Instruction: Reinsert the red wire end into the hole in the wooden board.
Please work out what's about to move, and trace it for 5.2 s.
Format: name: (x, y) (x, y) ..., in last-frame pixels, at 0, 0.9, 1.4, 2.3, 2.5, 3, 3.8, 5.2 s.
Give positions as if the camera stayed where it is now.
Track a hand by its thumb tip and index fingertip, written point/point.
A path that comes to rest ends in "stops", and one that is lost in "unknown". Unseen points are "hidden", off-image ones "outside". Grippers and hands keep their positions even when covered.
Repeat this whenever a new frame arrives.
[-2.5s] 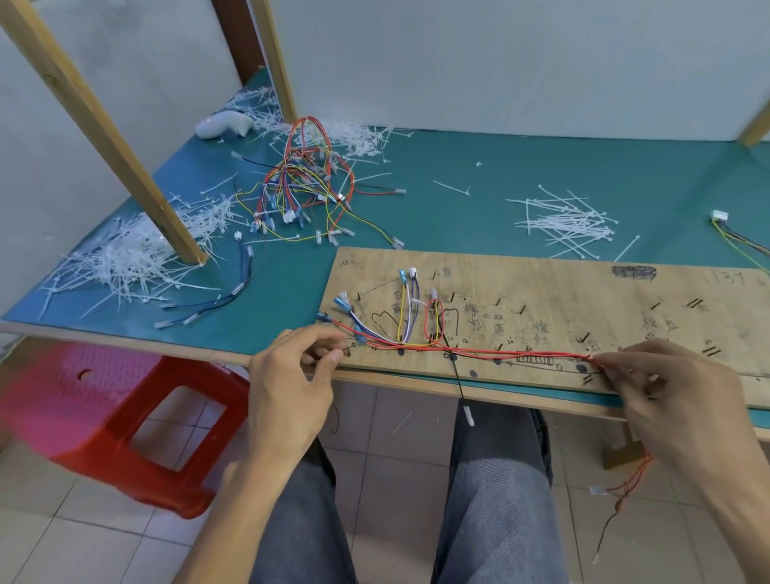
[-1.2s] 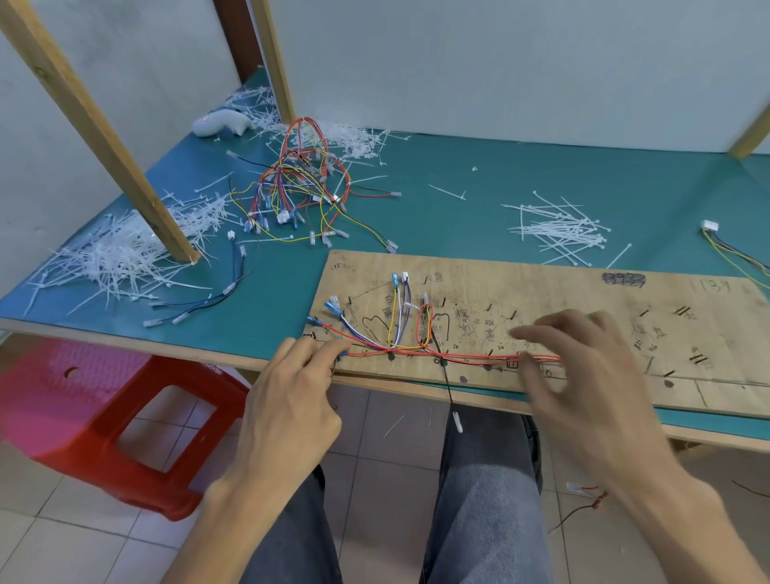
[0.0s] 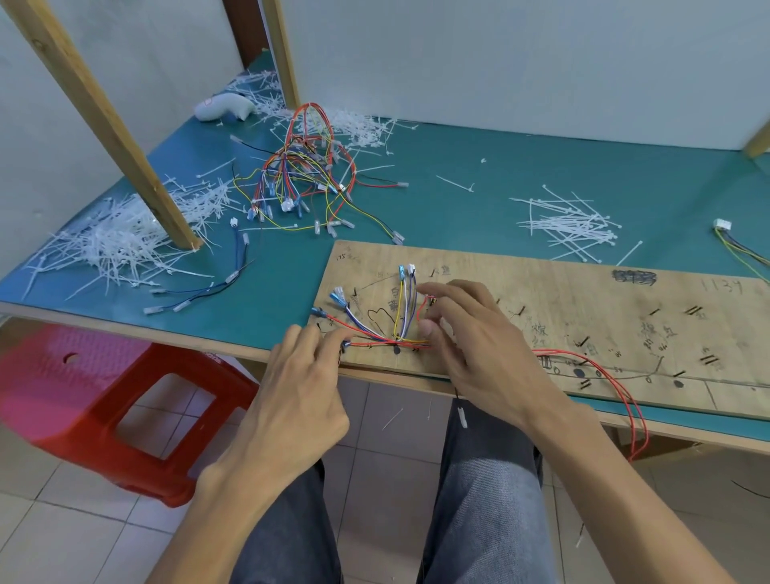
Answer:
red wire harness: (541, 353) (423, 348) (436, 349) (542, 351) (545, 352) (567, 355) (569, 353) (548, 351)
left hand: (326, 393)/(346, 335) (341, 355)/(340, 345) (340, 359)/(343, 339) (371, 414)/(412, 353) (371, 406)/(412, 347) (380, 384)/(423, 341) (394, 395)/(433, 317) (378, 409)/(432, 324)
right hand: (427, 323)/(430, 332) (435, 310)/(430, 304) (436, 293)/(432, 287) (436, 305)/(427, 296) (440, 311)/(426, 308) (432, 348)/(442, 271) (438, 320)/(440, 261) (445, 351)/(456, 357)

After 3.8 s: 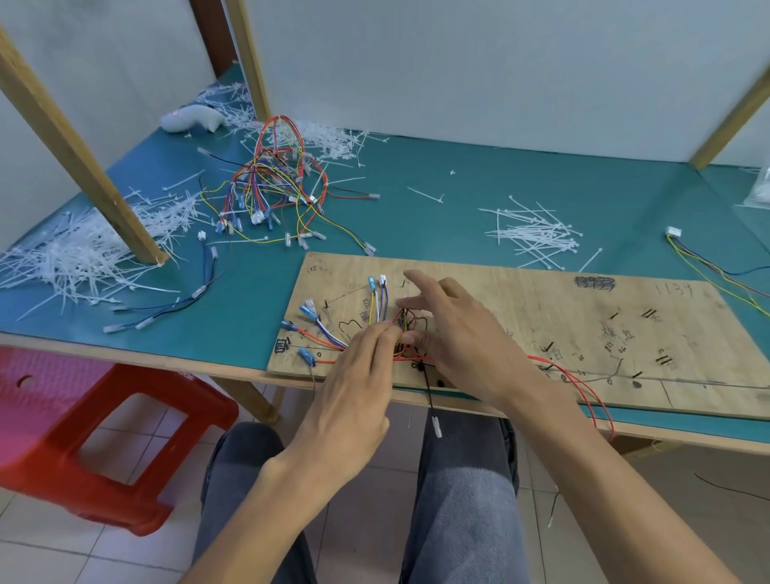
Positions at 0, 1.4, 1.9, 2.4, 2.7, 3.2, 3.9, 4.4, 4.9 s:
red wire harness: (534, 359) (514, 357) (444, 361) (494, 357) (496, 359) (492, 361) (490, 362) (491, 361) (484, 360)
left hand: (366, 407)/(402, 327) (350, 422)/(403, 334) (344, 421)/(404, 345) (338, 416)/(408, 344) (337, 417)/(407, 345) (350, 428)/(399, 346) (357, 435)/(405, 343) (356, 442)/(402, 349) (360, 431)/(396, 396)
right hand: (408, 330)/(408, 272) (415, 361)/(427, 366) (457, 361)/(468, 365) (551, 345)/(543, 345) (562, 357)/(543, 359) (574, 394)/(563, 385) (589, 426)/(546, 360) (575, 436)/(554, 368) (581, 408)/(577, 370)

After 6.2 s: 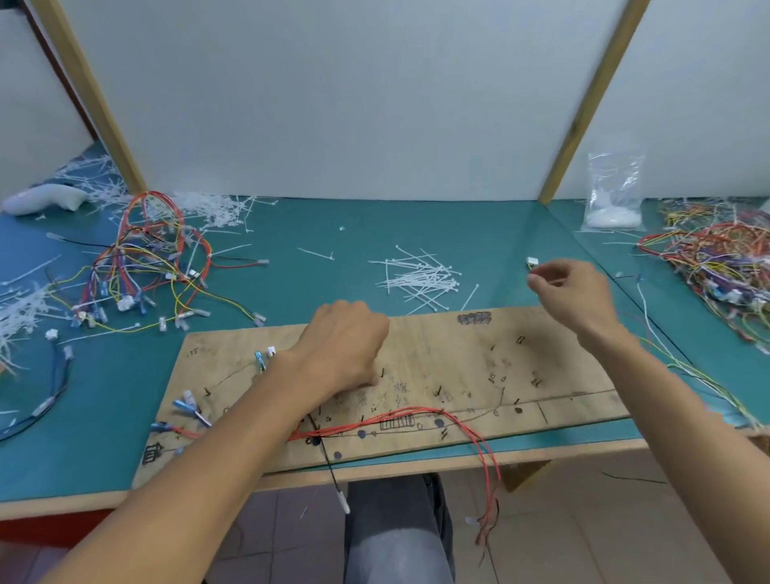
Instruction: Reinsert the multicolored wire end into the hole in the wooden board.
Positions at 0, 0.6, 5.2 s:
multicolored wire harness with white connector: (638, 307) (568, 234) (79, 489)
right hand: (527, 277)/(525, 276) (569, 239)/(573, 243) (434, 317)/(437, 335)

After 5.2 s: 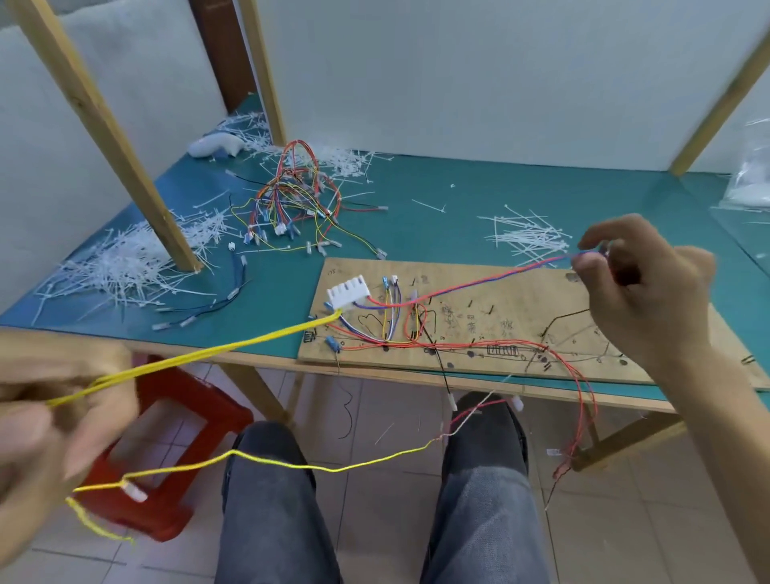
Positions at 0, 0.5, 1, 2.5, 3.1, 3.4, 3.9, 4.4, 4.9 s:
multicolored wire harness with white connector: (351, 295) (393, 339) (425, 307) (294, 327) (314, 332) stops
right hand: (592, 227)/(577, 256) (619, 216)/(615, 216) (512, 266)/(494, 285) (501, 336)/(484, 353) (408, 389)/(416, 402) (415, 373)/(423, 393) (427, 383)/(439, 401) (452, 373)/(467, 395) (472, 367)/(471, 364)

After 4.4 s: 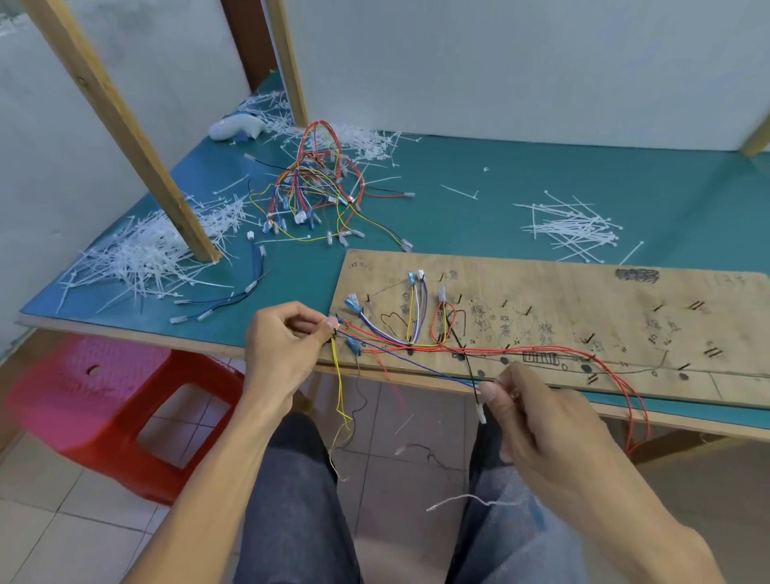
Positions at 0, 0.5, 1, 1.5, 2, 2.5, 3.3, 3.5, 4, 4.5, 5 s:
right hand: (487, 389)/(502, 413) (511, 383)/(509, 378) (404, 406)/(403, 431) (407, 397)/(429, 436) (564, 404)/(551, 399) (630, 376)/(595, 368) (753, 433)/(736, 448) (694, 474)/(665, 494) (565, 543)/(568, 523) (478, 551)/(484, 470) (360, 435)/(358, 396)

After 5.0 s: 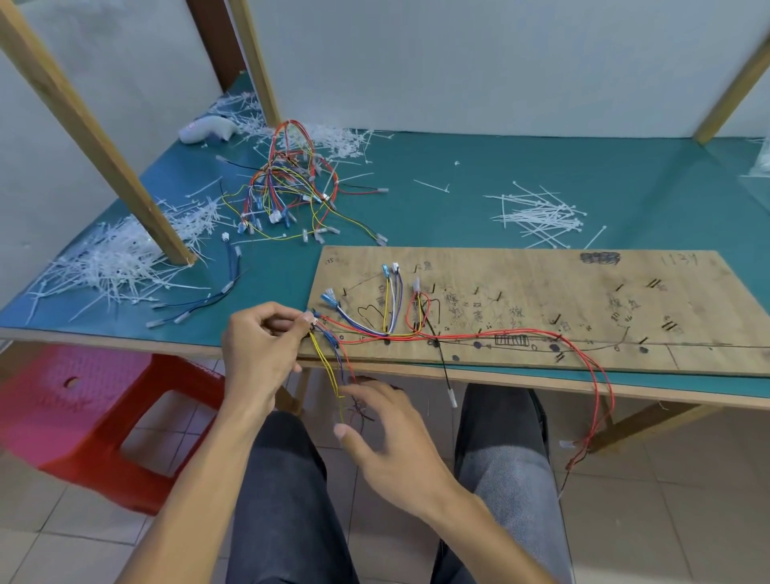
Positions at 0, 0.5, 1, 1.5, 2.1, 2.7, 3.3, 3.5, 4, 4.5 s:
left hand: (311, 311)/(307, 316) (310, 312)/(305, 316) (311, 312)/(306, 320) (301, 321)/(303, 311) (457, 381)/(468, 335) (488, 376)/(476, 343) (499, 375)/(492, 385) (499, 389)/(487, 403) (448, 384)/(449, 390) (444, 379)/(441, 375)
right hand: (341, 425)/(338, 387) (386, 404)/(375, 387) (446, 465)/(435, 467) (558, 424)/(540, 410) (538, 314)/(537, 321) (495, 280)/(504, 288) (489, 286)/(498, 278) (488, 288)/(496, 273) (486, 296)/(485, 296) (486, 301)/(483, 299)

